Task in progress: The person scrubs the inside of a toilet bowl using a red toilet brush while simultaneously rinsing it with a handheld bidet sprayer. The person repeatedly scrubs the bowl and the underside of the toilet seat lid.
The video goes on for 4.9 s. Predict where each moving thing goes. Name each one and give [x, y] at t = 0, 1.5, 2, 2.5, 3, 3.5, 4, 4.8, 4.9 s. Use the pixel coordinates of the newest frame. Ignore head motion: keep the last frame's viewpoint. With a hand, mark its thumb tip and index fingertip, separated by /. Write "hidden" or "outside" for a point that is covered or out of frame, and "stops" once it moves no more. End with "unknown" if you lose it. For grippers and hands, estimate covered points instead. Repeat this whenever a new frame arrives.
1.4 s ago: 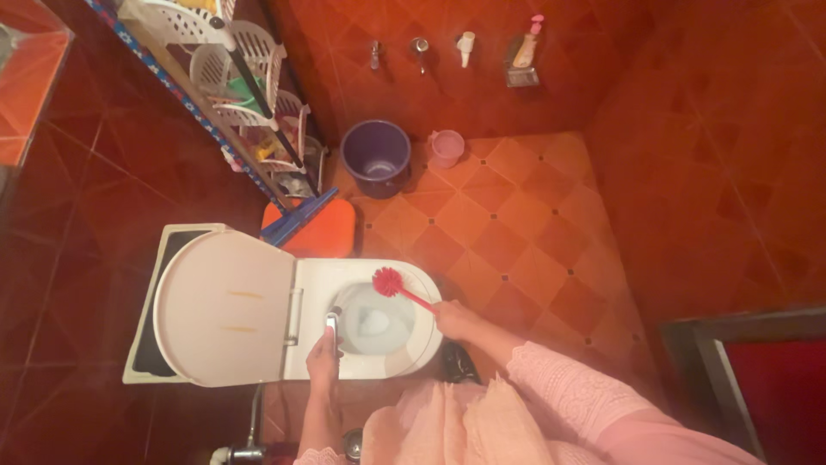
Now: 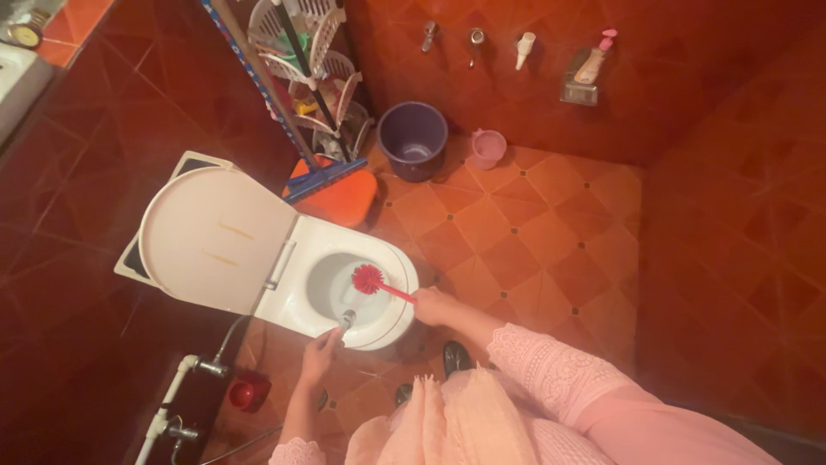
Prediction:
red toilet brush: [388, 289] [360, 303] [353, 298] [355, 298] [351, 293] [343, 299] stops
chrome handheld bidet sprayer: [342, 327] [305, 304] [295, 289] [291, 297] [282, 305] [282, 306] [287, 304] [294, 309] [294, 308]
left hand: [339, 329]/[341, 330] [286, 293]/[316, 316] [274, 286]/[288, 300] [269, 296]/[290, 312] [257, 305]/[272, 322] [256, 306]/[272, 322] [261, 305]/[277, 323] [268, 305]/[281, 325] [268, 304]/[279, 325]
right hand: [418, 305]/[414, 307] [408, 321]/[400, 313] [402, 311]/[393, 303] [408, 311]/[397, 303] [404, 308]/[393, 298] [402, 314]/[387, 301] stops

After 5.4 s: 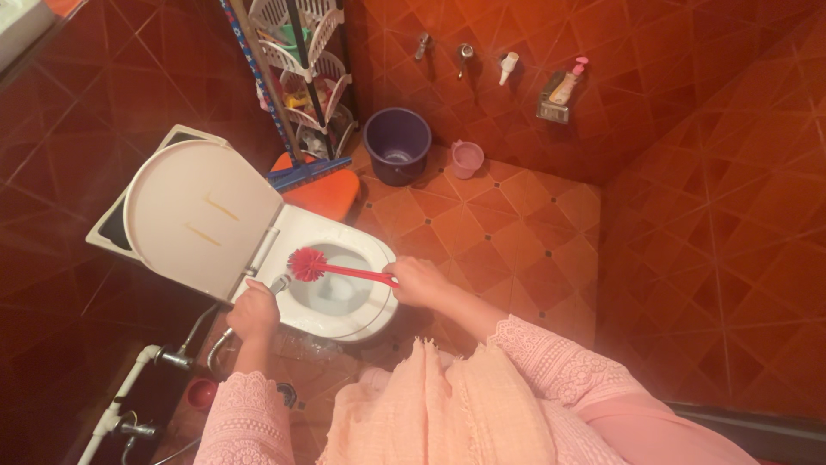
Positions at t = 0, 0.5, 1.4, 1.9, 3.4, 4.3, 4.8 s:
red toilet brush: [341, 270] [342, 272] [358, 277] [355, 275] [348, 272] [324, 309] [413, 300]
chrome handheld bidet sprayer: [277, 285] [283, 281] [292, 283] [291, 283] [276, 327] [280, 350] [302, 334]
left hand: [252, 279]/[259, 305] [257, 274]/[267, 299] [268, 276]/[278, 301] [267, 276]/[276, 300] [255, 321]/[267, 341] [259, 345]/[273, 366] [283, 330]/[294, 350]
right hand: [401, 287]/[385, 276] [402, 288]/[388, 277] [405, 281]/[407, 292] [403, 281]/[407, 292] [384, 299]/[383, 289] [371, 330]/[356, 320] [458, 332]/[446, 322]

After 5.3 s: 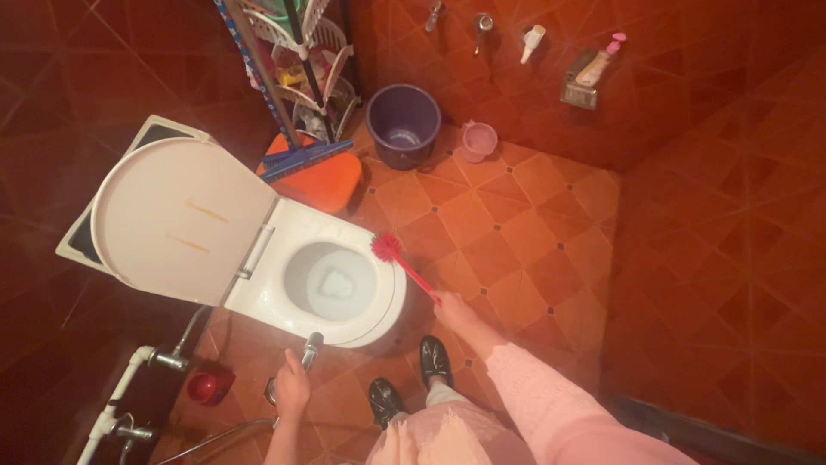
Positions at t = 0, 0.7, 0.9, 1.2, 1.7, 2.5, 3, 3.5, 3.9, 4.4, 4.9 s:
red toilet brush: [407, 267] [422, 310] [400, 314] [327, 331] [317, 329] [314, 326] [281, 339] [185, 388] [186, 390] [225, 372] [258, 354]
chrome handheld bidet sprayer: [310, 353] [315, 352] [314, 351] [311, 350] [312, 361] [318, 367] [282, 395] [190, 460] [197, 464] [235, 445] [262, 387]
white toilet seat ring: [329, 282] [329, 282] [329, 282] [329, 282] [329, 282] [348, 291] [339, 275] [264, 231] [200, 219] [202, 216] [189, 230]
left hand: [291, 350]/[306, 369] [302, 345]/[311, 362] [331, 349]/[316, 365] [338, 351]/[319, 368] [330, 373]/[313, 368] [333, 377]/[316, 370] [303, 409]/[284, 400] outside/[192, 456] outside/[198, 464] [261, 453]/[233, 441] [288, 405]/[270, 397]
right hand: [438, 303]/[432, 291] [449, 344]/[446, 336] [408, 344]/[404, 348] [334, 383]/[326, 385] [364, 355]/[356, 354] [400, 308]/[400, 310] [401, 291]/[398, 291] [238, 217]/[243, 219] [127, 193]/[133, 192] [123, 184]/[124, 176] [282, 422]/[284, 417]

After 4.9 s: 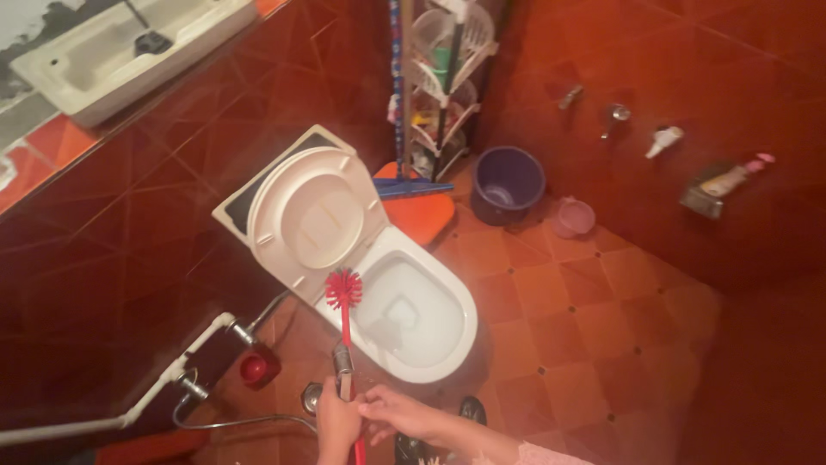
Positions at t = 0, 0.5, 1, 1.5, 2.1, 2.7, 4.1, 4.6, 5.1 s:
red toilet brush: [347, 342] [374, 368] [423, 355] [423, 320] [416, 261] [400, 281] [398, 270] [396, 279] [374, 309]
chrome handheld bidet sprayer: [343, 372] [371, 366] [350, 329] [356, 308] [360, 290] [358, 310] [350, 318] [342, 330] [338, 334]
left hand: [361, 395]/[347, 383] [387, 372]/[371, 372] [357, 338]/[349, 346] [362, 309]/[359, 316] [366, 291]/[361, 298] [363, 312]/[359, 320] [358, 322]/[354, 324] [350, 333]/[344, 335] [347, 338]/[342, 342]
right hand: [364, 406]/[360, 404] [380, 405]/[368, 397] [431, 379]/[423, 384] [432, 352]/[428, 342] [428, 289]/[426, 280] [421, 309]/[409, 301] [400, 289]/[397, 289] [406, 300]/[403, 298] [396, 335]/[387, 329]

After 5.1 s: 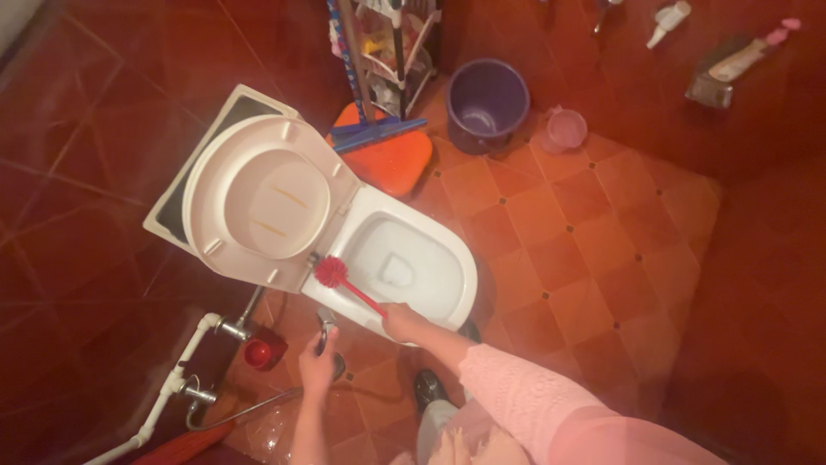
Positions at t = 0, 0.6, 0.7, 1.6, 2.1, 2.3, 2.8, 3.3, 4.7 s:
red toilet brush: [359, 293] [419, 345] [441, 352] [445, 336] [445, 329] [448, 331] [448, 334] [452, 295] [399, 252]
chrome handheld bidet sprayer: [324, 328] [322, 331] [323, 333] [400, 334] [404, 326] [409, 324] [415, 325] [389, 331] [360, 343]
left hand: [334, 332]/[331, 333] [331, 334]/[328, 333] [333, 334]/[328, 333] [409, 341]/[401, 334] [411, 324]/[409, 332] [414, 319]/[415, 328] [422, 320]/[419, 331] [396, 334]/[393, 336] [366, 346]/[360, 345]
right hand: [388, 318]/[377, 311] [459, 382]/[439, 361] [483, 385]/[458, 366] [463, 367]/[455, 352] [469, 371]/[459, 348] [471, 372]/[461, 350] [465, 377]/[461, 354] [455, 320]/[455, 315] [407, 265]/[405, 265]

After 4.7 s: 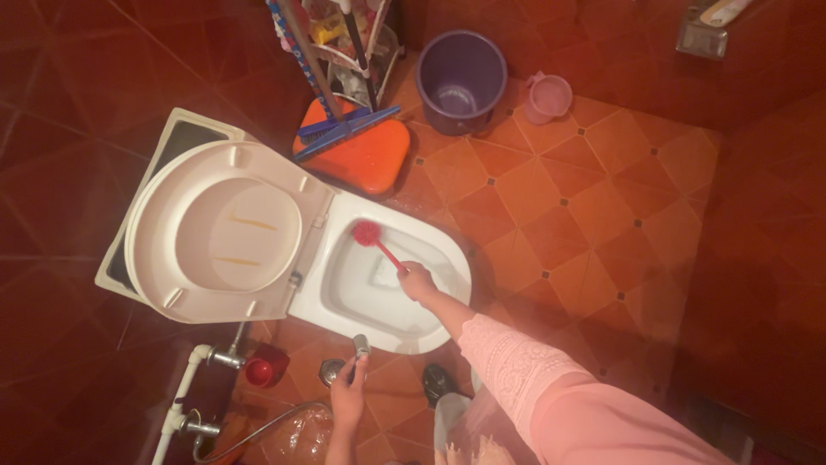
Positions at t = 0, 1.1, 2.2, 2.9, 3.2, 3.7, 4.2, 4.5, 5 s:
red toilet brush: [387, 253] [366, 259] [315, 298] [307, 280] [268, 311] [278, 309] [270, 319] [242, 298] [248, 339]
chrome handheld bidet sprayer: [357, 355] [341, 362] [302, 366] [273, 390] [274, 380] [188, 381] [163, 390] [157, 399] [123, 390]
left hand: [363, 358]/[358, 355] [345, 361]/[347, 360] [303, 352]/[315, 356] [273, 383]/[293, 384] [275, 374]/[288, 372] [148, 392]/[202, 377] [130, 396]/[168, 389] [123, 401]/[165, 399] [88, 396]/[120, 383]
right hand: [398, 266]/[396, 265] [396, 288]/[390, 285] [357, 331]/[343, 317] [338, 308]/[327, 308] [325, 338]/[309, 332] [323, 347]/[313, 332] [291, 350]/[281, 338] [283, 345]/[271, 334] [288, 356]/[287, 363]

